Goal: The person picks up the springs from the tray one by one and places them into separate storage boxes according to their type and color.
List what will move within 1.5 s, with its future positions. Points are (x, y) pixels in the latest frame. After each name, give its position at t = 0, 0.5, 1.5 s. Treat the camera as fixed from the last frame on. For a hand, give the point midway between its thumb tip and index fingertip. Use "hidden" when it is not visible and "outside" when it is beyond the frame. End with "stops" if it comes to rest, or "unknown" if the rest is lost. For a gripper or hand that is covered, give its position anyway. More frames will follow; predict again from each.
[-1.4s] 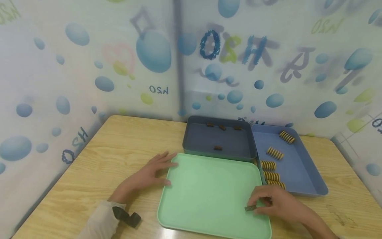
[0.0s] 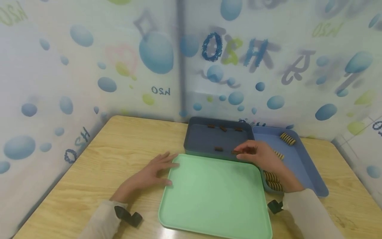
small dark brown spring: (237, 153) (231, 143) (228, 141)
right hand: (233, 154) (228, 144) (225, 143)

